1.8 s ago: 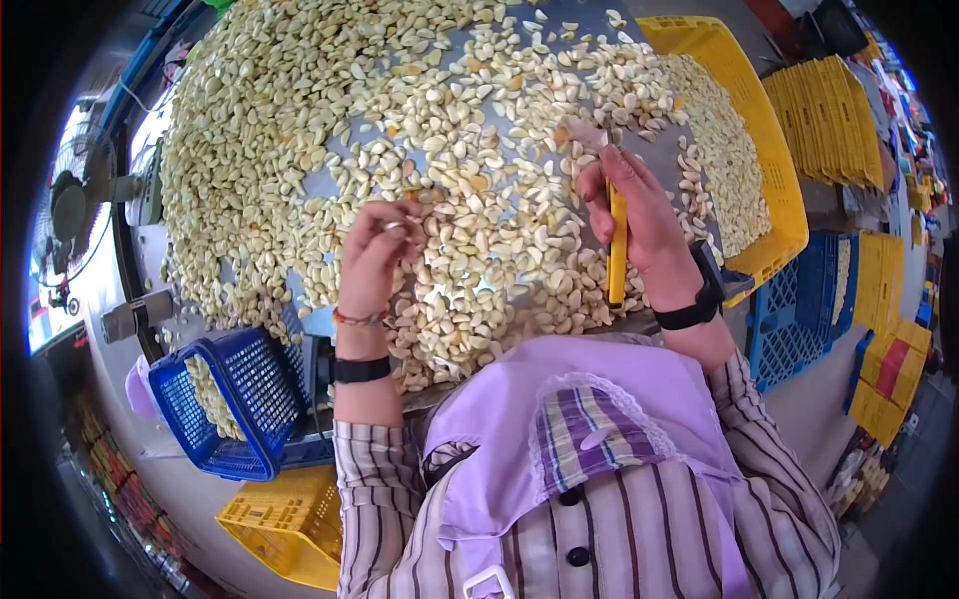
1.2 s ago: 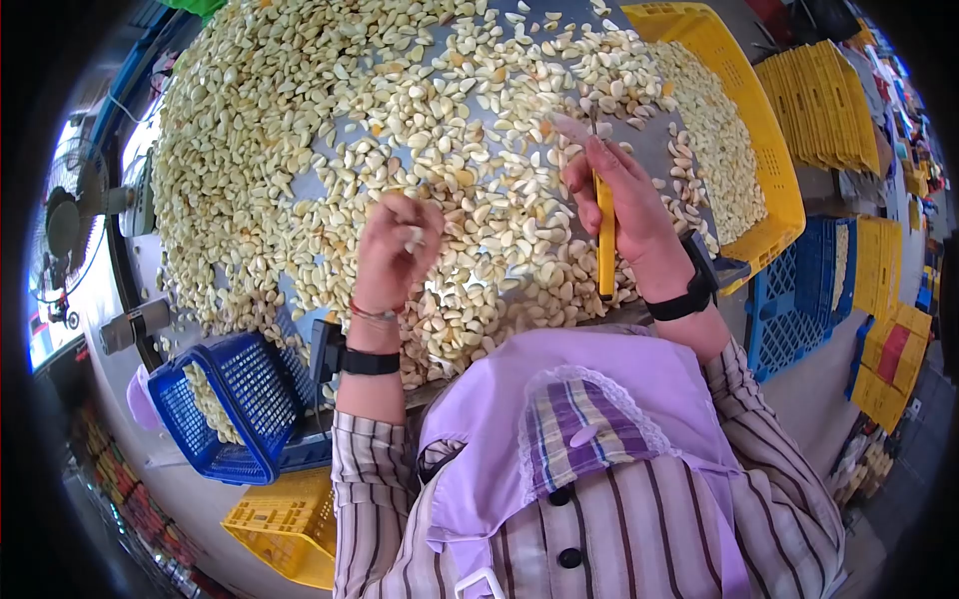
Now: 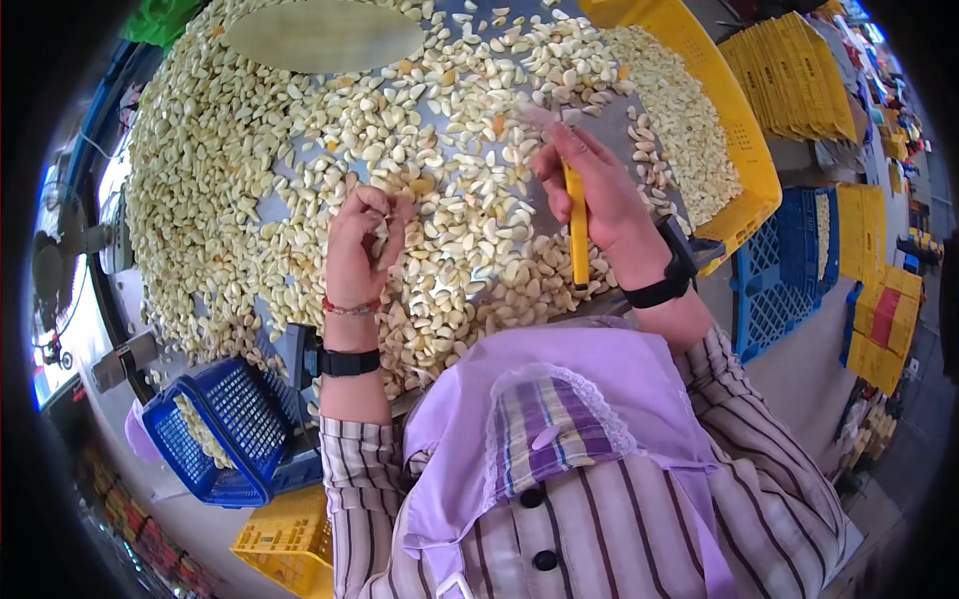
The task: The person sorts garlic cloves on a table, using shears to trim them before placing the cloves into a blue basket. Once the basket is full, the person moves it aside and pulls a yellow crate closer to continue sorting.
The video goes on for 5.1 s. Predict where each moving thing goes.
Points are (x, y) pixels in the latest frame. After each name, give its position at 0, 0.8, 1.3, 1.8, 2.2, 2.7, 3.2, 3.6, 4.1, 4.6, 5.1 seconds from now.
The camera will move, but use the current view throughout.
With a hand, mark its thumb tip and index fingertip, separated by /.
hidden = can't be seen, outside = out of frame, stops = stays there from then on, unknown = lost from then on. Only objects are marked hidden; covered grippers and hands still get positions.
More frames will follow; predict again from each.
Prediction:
yellow-handled shears: (577, 210) (554, 248) (517, 296) (523, 234) (504, 194) (394, 55) (312, 91) (314, 184) (463, 237) (538, 249) (591, 249)
handful of pale cloves: (378, 228) hidden hidden (196, 389) hidden hidden hidden hidden hidden hidden hidden
handful of pale cloves: hidden hidden hidden hidden hidden hidden hidden hidden hidden (277, 310) (394, 230)
left hand: (372, 207)/(384, 203) (432, 231)/(431, 218) (415, 262)/(411, 242) (186, 400)/(181, 376) (152, 389)/(125, 384) (186, 153)/(173, 150) (240, 122)/(243, 120) (284, 259)/(250, 216) (254, 281)/(243, 265) (257, 291)/(267, 282) (412, 236)/(405, 225)
right hand: (560, 127)/(541, 151) (504, 199)/(507, 217) (449, 280)/(406, 226) (478, 186)/(482, 211) (469, 136)/(464, 153) (334, 35)/(354, 39) (252, 94)/(261, 80) (296, 211)/(305, 184) (369, 218)/(395, 176) (498, 177)/(487, 200) (550, 186)/(546, 161)

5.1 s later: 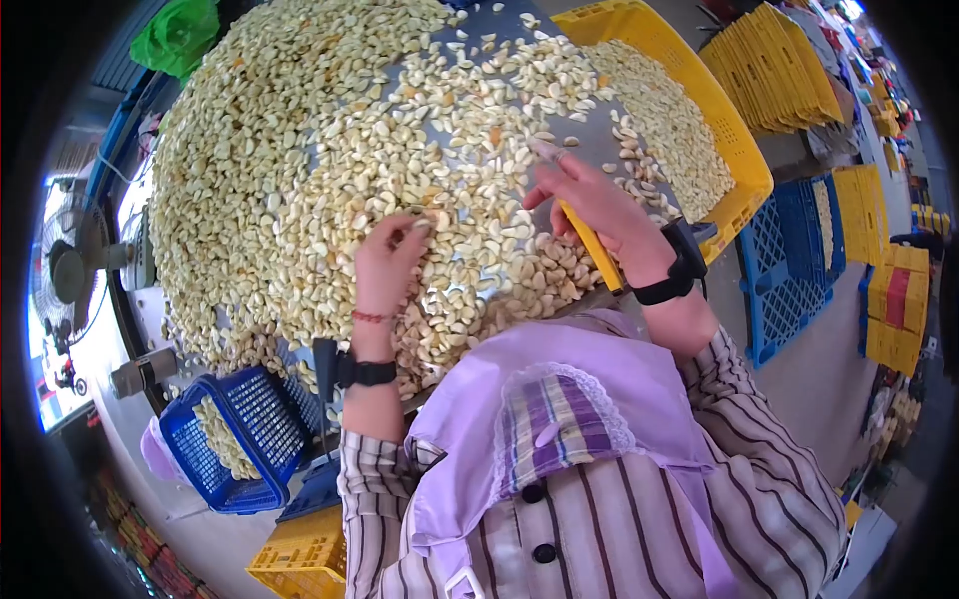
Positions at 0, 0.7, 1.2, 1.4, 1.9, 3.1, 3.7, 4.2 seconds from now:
yellow-handled shears: (583, 229) (503, 262) (550, 220) (549, 222) (542, 226) (552, 221) (586, 192) (612, 183)
handful of pale cloves: (408, 231) (447, 251) hidden hidden hidden hidden hidden hidden
left hand: (423, 234)/(417, 226) (439, 261)/(438, 244) (420, 259)/(414, 247) (419, 249)/(415, 237) (433, 240)/(424, 226) (437, 272)/(428, 270) (451, 275)/(444, 270) (488, 228)/(488, 221)
right hand: (539, 173)/(536, 158) (476, 280)/(455, 224) (514, 174)/(498, 179) (514, 172)/(504, 187) (501, 184)/(508, 203) (515, 171)/(515, 193) (563, 132)/(556, 154) (598, 116)/(584, 130)

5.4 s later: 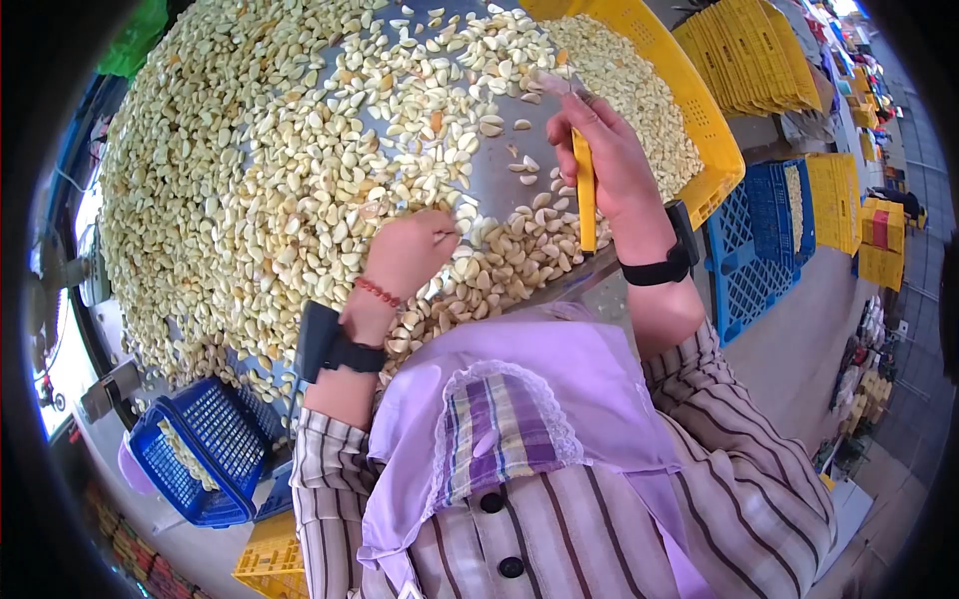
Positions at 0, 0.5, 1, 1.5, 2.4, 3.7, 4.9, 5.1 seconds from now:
yellow-handled shears: (583, 169) (525, 220) (544, 226) (556, 231) (558, 161) (460, 229) stops
handful of pale cloves: hidden (419, 243) hidden hidden hidden hidden (293, 319) (227, 375)
left hand: (452, 245)/(445, 236) (411, 249)/(418, 226) unknown
right hand: (568, 99)/(555, 117) (484, 172)/(477, 182) unknown

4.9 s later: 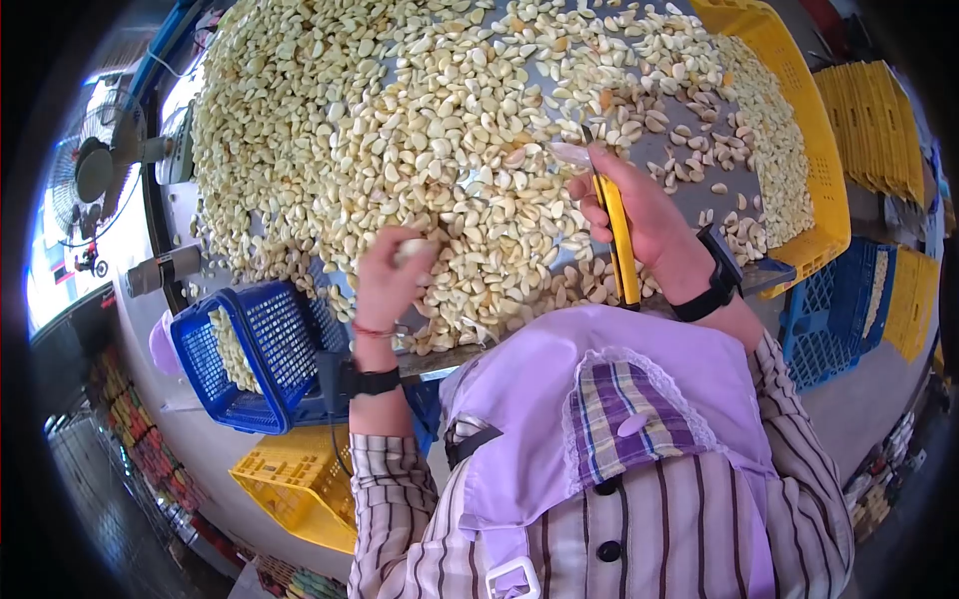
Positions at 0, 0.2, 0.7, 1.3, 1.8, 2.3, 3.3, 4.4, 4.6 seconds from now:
yellow-handled shears: (614, 220) (618, 218) (610, 220) (585, 253) (568, 247) (586, 243) (591, 246) stops
handful of pale cloves: (411, 249) (322, 288) (363, 279) (415, 269) (361, 303) (387, 235) (376, 238) (417, 210) (424, 205)
left hand: (419, 251)/(413, 245) (305, 272)/(320, 266) (417, 272)/(411, 274) (407, 279)/(417, 257) (342, 271)/(357, 271) (408, 233)/(408, 219) (387, 234)/(391, 231) (423, 204)/(408, 186) (424, 206)/(422, 194)
right hand: (595, 148)/(571, 162) (601, 148)/(578, 165) (590, 151)/(578, 183) (543, 205)/(523, 181) (524, 232)/(504, 206) (551, 200)/(530, 193) (557, 196)/(546, 205) (563, 186)/(557, 202) (556, 194)/(546, 202)

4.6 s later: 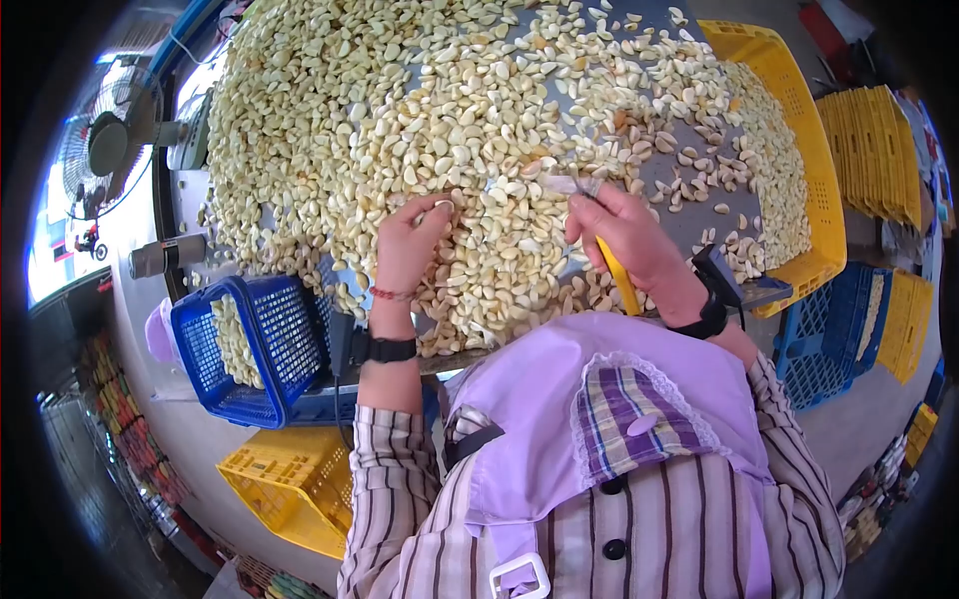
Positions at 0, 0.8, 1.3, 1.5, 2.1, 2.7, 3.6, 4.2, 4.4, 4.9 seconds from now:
yellow-handled shears: (607, 250) (590, 255) (584, 257) (591, 252) (609, 251) (609, 245) (605, 246) (599, 244) (607, 248) (553, 227)
handful of pale cloves: (442, 208) (200, 328) hidden hidden hidden hidden hidden hidden hidden hidden
handful of pale cloves: hidden hidden hidden hidden (395, 136) (403, 200) (352, 140) (329, 112) (355, 127) (461, 194)
left hand: (443, 208)/(441, 197) (201, 328)/(199, 323) (365, 213)/(360, 207) (379, 258)/(370, 255) (390, 137)/(394, 131) (414, 179)/(417, 180) (346, 169)/(344, 155) (338, 113)/(330, 108) (362, 108)/(356, 106) (448, 193)/(465, 181)
right hand: (574, 203)/(562, 211) (559, 214)/(537, 195) (556, 219)/(536, 203) (563, 210)/(547, 211) (585, 199)/(575, 215) (587, 192)/(573, 206) (578, 197)/(559, 194) (575, 198)/(568, 215) (584, 202)/(574, 216) (526, 239)/(533, 162)

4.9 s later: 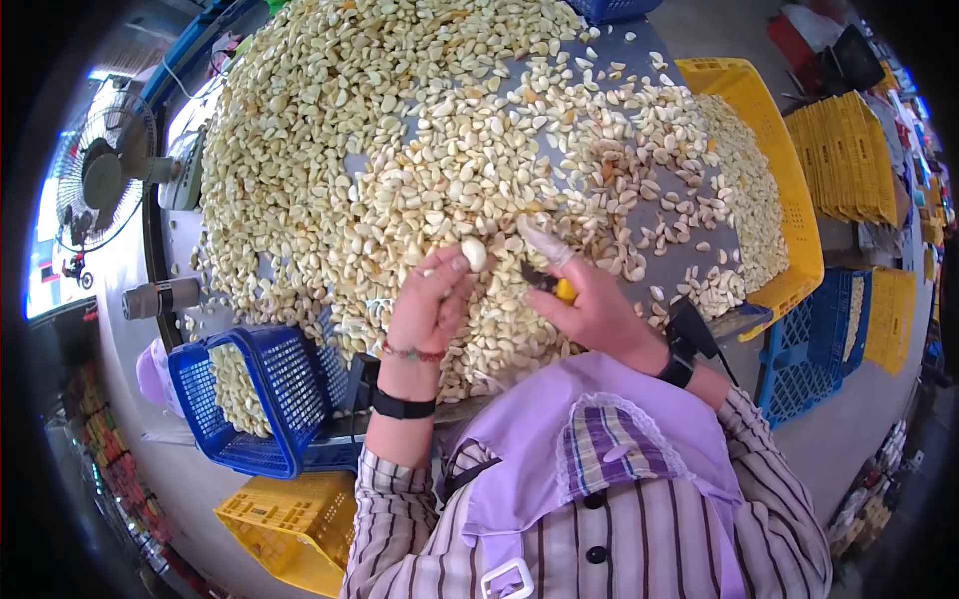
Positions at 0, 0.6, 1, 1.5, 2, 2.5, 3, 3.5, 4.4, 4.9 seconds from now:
yellow-handled shears: (557, 286) (585, 315) (593, 310) (586, 313) (591, 309) (570, 296) (572, 305) (596, 298) stops
handful of pale cloves: (469, 256) (416, 308) (374, 308) (372, 289) (371, 270) (478, 302) (506, 305) (436, 307) hidden hidden
left hand: (458, 255)/(472, 242) (418, 287)/(434, 273) (358, 287)/(368, 271) (365, 231)/(356, 227) (386, 249)/(391, 245) (478, 294)/(493, 278) (515, 295)/(510, 287) (404, 289)/(419, 283) (399, 213)/(400, 209) (387, 199)/(385, 191)
right hand: (534, 298)/(537, 226) (556, 289)/(537, 248) (565, 280)/(547, 247) (558, 282)/(540, 258) (563, 275)/(547, 258) (542, 309)/(534, 264) (544, 318)/(527, 257) (576, 259)/(559, 253) (570, 263)/(554, 250) (559, 266)/(542, 249)

